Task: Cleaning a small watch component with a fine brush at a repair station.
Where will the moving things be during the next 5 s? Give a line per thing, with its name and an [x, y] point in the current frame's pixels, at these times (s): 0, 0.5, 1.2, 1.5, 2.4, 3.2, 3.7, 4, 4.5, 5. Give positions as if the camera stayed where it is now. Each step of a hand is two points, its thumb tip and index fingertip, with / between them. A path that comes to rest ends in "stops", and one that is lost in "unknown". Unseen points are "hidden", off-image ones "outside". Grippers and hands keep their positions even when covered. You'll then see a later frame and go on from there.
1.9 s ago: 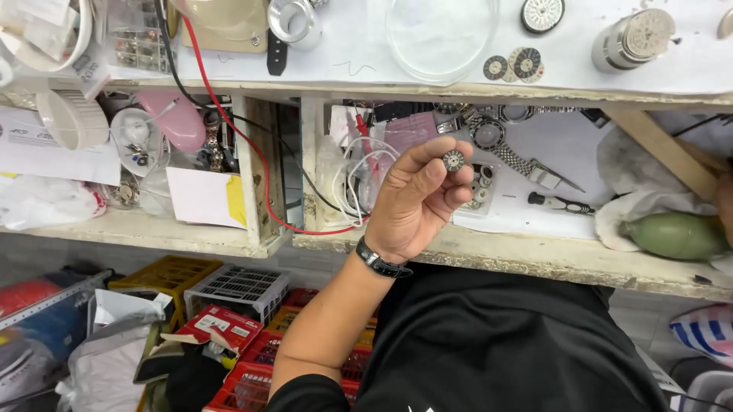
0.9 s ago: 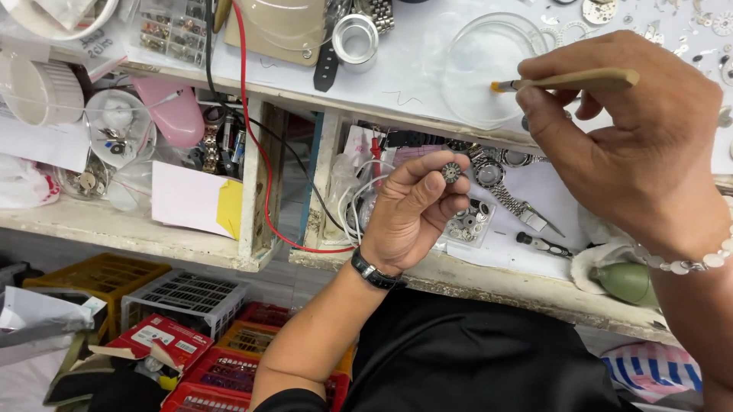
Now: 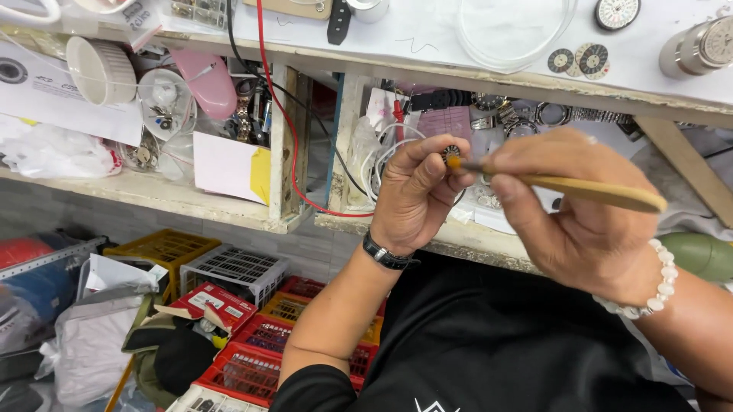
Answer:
wooden-handled brush with orange bristles: [558, 183] [546, 187] [544, 178] [568, 180] [555, 175] [548, 199] [568, 176] [567, 178] [638, 173] [584, 189]
black watch day disc: [451, 153] [453, 158] [454, 153] [457, 157] [456, 158] [461, 155] [458, 157] [458, 157] [467, 153] [457, 168]
left hand: [439, 162]/[449, 141] [441, 162]/[449, 143] [442, 160]/[454, 138] [445, 162]/[456, 139] [443, 161]/[456, 139] [447, 161]/[460, 142] [444, 160]/[460, 139] [441, 159]/[459, 139] [468, 168]/[448, 107] [462, 184]/[417, 108]
right hand: [492, 177]/[495, 161] [496, 170]/[502, 162] [500, 169]/[505, 158] [508, 172]/[508, 160] [509, 163]/[510, 151] [498, 173]/[505, 168] [509, 174]/[512, 158] [512, 164]/[514, 155] [572, 164]/[577, 146] [532, 186]/[535, 168]

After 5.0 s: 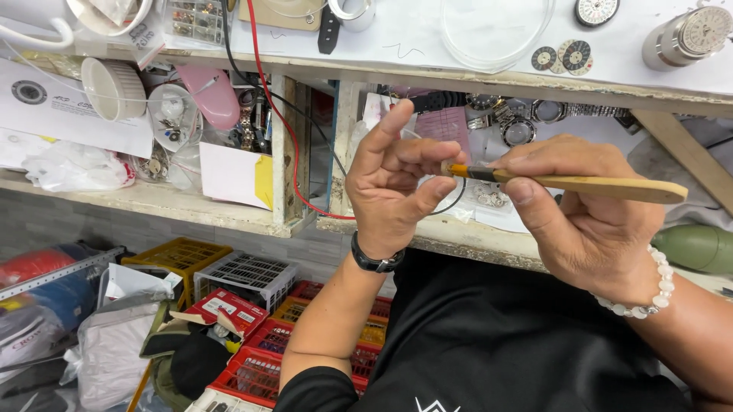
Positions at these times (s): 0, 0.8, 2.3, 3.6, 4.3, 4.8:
wooden-handled brush with orange bristles: [567, 183] [534, 188] [535, 177] [649, 211] [651, 218] [611, 216]
black watch day disc: [447, 167] [439, 161] [435, 159] hidden hidden outside
left hand: [452, 183]/[406, 111] [426, 165]/[433, 146] [422, 161]/[431, 145] [574, 190]/[581, 165] outside outside
right hand: [516, 181]/[519, 164] [481, 174]/[486, 163] [477, 168]/[478, 159] [624, 209]/[617, 206] [611, 239]/[606, 236] [592, 239]/[591, 222]

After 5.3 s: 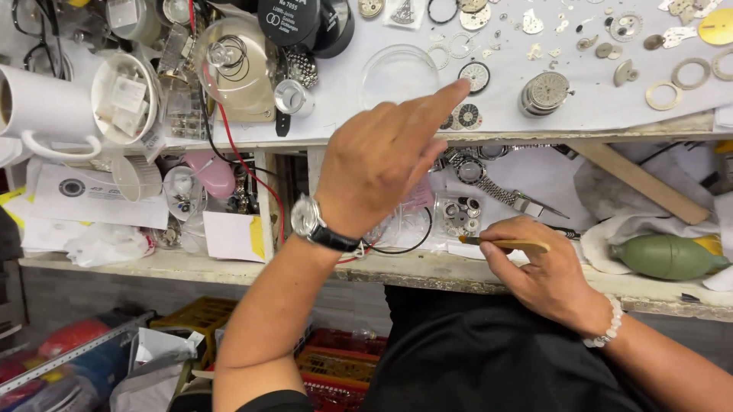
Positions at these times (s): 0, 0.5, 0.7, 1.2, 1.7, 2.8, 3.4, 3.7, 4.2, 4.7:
wooden-handled brush with orange bristles: [505, 243] [538, 241] [542, 241] [514, 144] [449, 113] [419, 220] [410, 220] [423, 220] [420, 213] [418, 219]
black watch day disc: [447, 120] [414, 141] [400, 150] [367, 171] [368, 180] [384, 197] [388, 196] stops
left hand: [435, 130]/[451, 91] [433, 114]/[482, 81] [425, 121]/[481, 79] [376, 181]/[370, 162] [353, 195]/[355, 171] [368, 204]/[377, 185] [372, 204]/[380, 184] stops
right hand: [487, 245]/[487, 237] [513, 239]/[514, 233] [519, 238]/[521, 231] [478, 137]/[479, 126] [402, 123]/[405, 115] [382, 214]/[383, 207] [384, 216]/[381, 208] stops

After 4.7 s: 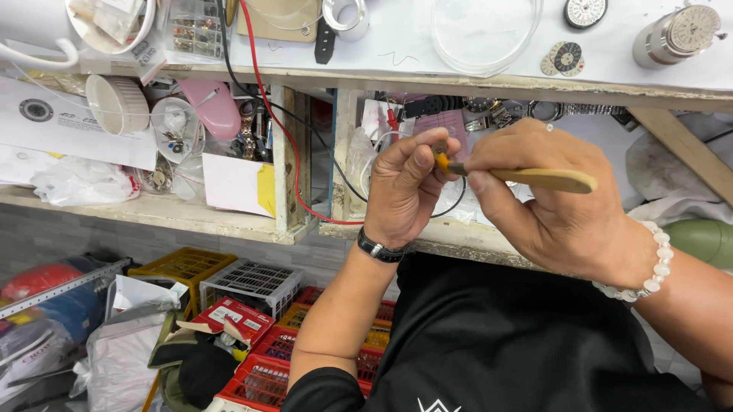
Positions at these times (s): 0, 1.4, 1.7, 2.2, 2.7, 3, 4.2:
wooden-handled brush with orange bristles: [518, 174] [524, 176] [577, 158] [560, 171] [534, 181] [529, 177] [535, 179]
left hand: [428, 155]/[442, 135] [435, 156]/[446, 135] [457, 163]/[426, 100] [434, 166]/[430, 132] [430, 158]/[438, 141] [429, 157]/[441, 141] [433, 152]/[447, 139]
right hand: [477, 166]/[475, 157] [483, 165]/[487, 158] [525, 154]/[526, 139] [506, 168]/[505, 152] [478, 173]/[477, 164] [481, 171]/[481, 163] [487, 163]/[490, 159]

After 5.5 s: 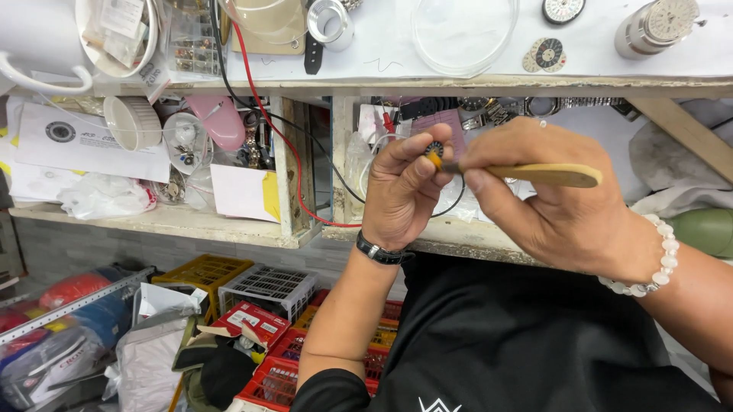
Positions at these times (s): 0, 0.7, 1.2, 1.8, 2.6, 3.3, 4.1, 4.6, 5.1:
wooden-handled brush with orange bristles: [515, 172] [610, 199] outside outside [694, 144] outside outside [631, 181] [618, 185]
black watch day disc: [434, 150] [460, 156] [640, 193] outside outside outside hidden hidden hidden
steel tweezers: hidden hidden hidden outside outside outside outside [598, 176] [586, 179]
left hand: [429, 167]/[424, 140] [448, 163]/[458, 121] [589, 184]/[598, 138] [643, 187]/[644, 166] [523, 164]/[517, 133] [493, 172]/[487, 143] [500, 154]/[509, 130] [476, 149]/[488, 128] [486, 145]/[498, 115]
right hand: [475, 167]/[470, 158] [548, 191]/[551, 173] [682, 206]/[709, 195] outside [655, 136]/[651, 104] outside outside [584, 184]/[587, 163] [582, 206]/[572, 171]

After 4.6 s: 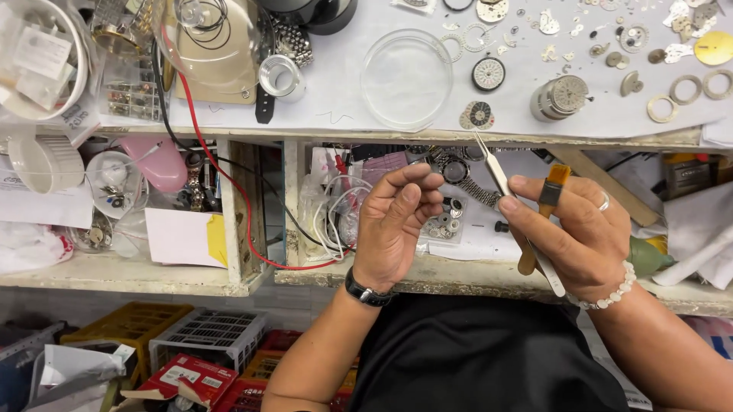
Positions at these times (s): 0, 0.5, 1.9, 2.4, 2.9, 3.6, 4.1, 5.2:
wooden-handled brush with orange bristles: [543, 220] [533, 224] hidden [450, 51] [456, 224] [451, 220] [462, 219] [463, 209]
beige watch day disc: [468, 120] [463, 125] [412, 181] [391, 185] [396, 196] [396, 192] [394, 193] [386, 194]
left hand: [415, 191]/[425, 170] [424, 187]/[433, 159] [400, 189]/[407, 169] [379, 193]/[384, 174] [385, 203]/[394, 186] [382, 198]/[394, 183] [383, 198]/[392, 180] [377, 200]/[385, 183]
right hand: [508, 222]/[508, 204] [508, 243]/[497, 212] [679, 149]/[685, 127] [421, 59]/[428, 85] [419, 222]/[413, 205] [423, 217]/[419, 205] [424, 215]/[416, 204] [435, 213]/[420, 204]

